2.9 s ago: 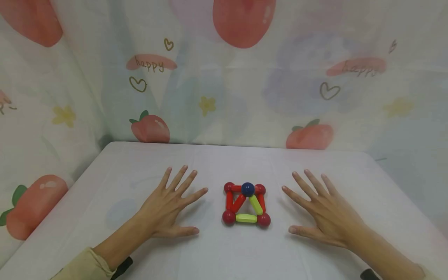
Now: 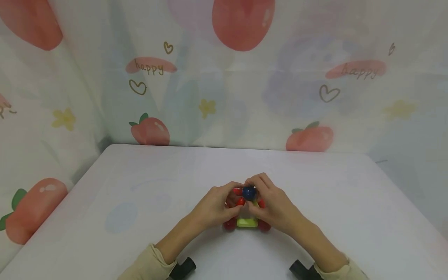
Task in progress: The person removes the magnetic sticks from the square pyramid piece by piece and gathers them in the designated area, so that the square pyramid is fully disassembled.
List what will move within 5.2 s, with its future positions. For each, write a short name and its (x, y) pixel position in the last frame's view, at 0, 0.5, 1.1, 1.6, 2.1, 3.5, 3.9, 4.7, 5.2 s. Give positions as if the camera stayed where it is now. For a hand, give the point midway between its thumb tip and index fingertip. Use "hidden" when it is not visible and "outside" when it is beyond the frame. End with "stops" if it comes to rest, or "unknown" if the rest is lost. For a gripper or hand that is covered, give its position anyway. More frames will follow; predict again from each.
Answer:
blue magnetic ball: (249, 193) (250, 191) (251, 190) (251, 189) (259, 184) (338, 171) (338, 178) (342, 182) (341, 182)
right hand: (254, 194) (255, 193) (256, 193) (253, 192) (262, 186) (337, 170) (338, 177) (344, 178) (303, 175)

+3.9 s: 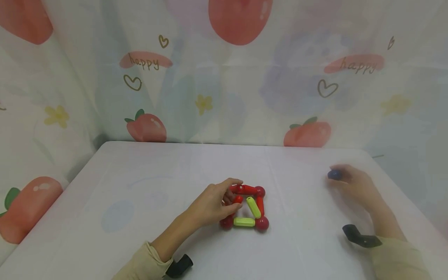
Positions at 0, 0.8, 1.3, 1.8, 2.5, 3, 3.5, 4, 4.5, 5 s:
red magnetic stick: (237, 201) (237, 201) (237, 200) (230, 197) (219, 200) (213, 188) (178, 182) (172, 181) stops
square base of magnetic sticks and balls: (244, 208) (244, 208) (244, 208) (244, 203) (247, 200) stops
left hand: (249, 196) (249, 195) (249, 194) (241, 194) (228, 201) (221, 190) (187, 183) (180, 183) (181, 183) (227, 193)
right hand: (336, 173) (342, 174) (300, 172) (266, 216) (270, 216) stops

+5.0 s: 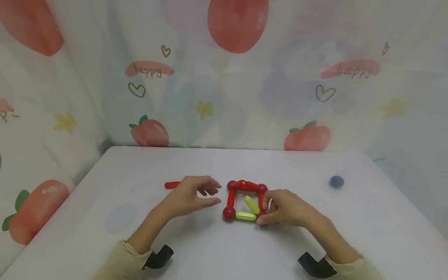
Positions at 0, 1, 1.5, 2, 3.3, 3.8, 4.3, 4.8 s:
yellow-green magnetic stick: (251, 205) (244, 211) (243, 210) (240, 210) (223, 193) (193, 190) (173, 191) (172, 192)
left hand: (227, 195) (252, 211) (250, 211) (249, 210) (231, 194) (202, 192) (182, 191) (181, 195)
right hand: (269, 217) (264, 221) (264, 222) (263, 223) (261, 220) stops

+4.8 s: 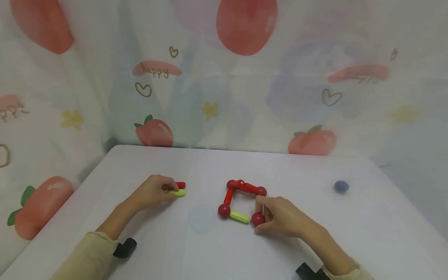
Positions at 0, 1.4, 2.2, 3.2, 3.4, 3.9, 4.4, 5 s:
red magnetic stick: (238, 184) (237, 184) (221, 190) (226, 200) (224, 200) (222, 206) (217, 199) (180, 200)
red magnetic stick: (250, 187) (250, 187) (250, 187) (258, 195) (256, 191) stops
red magnetic ball: (224, 210) (224, 210) (224, 210) (242, 228) (251, 227) (253, 225) (255, 225) (261, 227)
square base of magnetic sticks and balls: (244, 201) (245, 203) (248, 205) (255, 209) (256, 206) (256, 203) stops
left hand: (184, 195) (251, 185) (229, 190) (233, 202) (231, 202) (230, 204) (224, 199) (189, 200)
right hand: (264, 223) (268, 224) (270, 224) (246, 230) (254, 230) (256, 228) (257, 228) (264, 230)

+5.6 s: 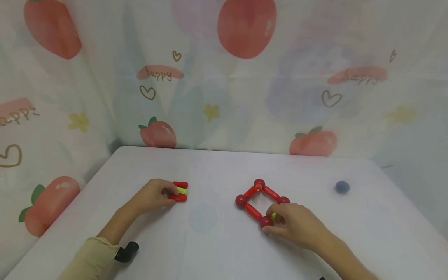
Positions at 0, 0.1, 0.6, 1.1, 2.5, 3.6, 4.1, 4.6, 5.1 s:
red magnetic stick: (259, 187) (257, 187) (248, 190) (248, 194) (230, 189) (211, 197) (164, 180) (163, 183) (165, 185)
red magnetic ball: (266, 222) (267, 221) (271, 222) (275, 221) stops
left hand: (184, 199) (184, 199) (202, 197) (253, 198) (239, 191) (220, 199) (174, 182) (172, 186) (178, 182)

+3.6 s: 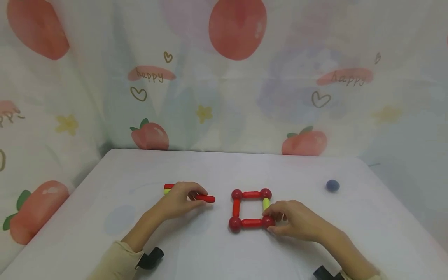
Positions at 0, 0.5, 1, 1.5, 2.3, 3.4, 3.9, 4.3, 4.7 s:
red magnetic stick: (205, 198) (157, 182) (156, 186) stops
red magnetic ball: (267, 222) (268, 222) (268, 222) (267, 222) (265, 220) (276, 203) (299, 189) (335, 182) (342, 191)
square base of magnetic sticks and balls: (251, 208) (251, 208) (251, 209) (251, 209) (249, 205) (244, 203) stops
left hand: (214, 200) (167, 184) (165, 188) (171, 184) (263, 217) (260, 216) stops
right hand: (272, 225) (272, 225) (272, 225) (271, 225) (268, 222) (279, 205) (304, 190) (336, 184) (346, 191)

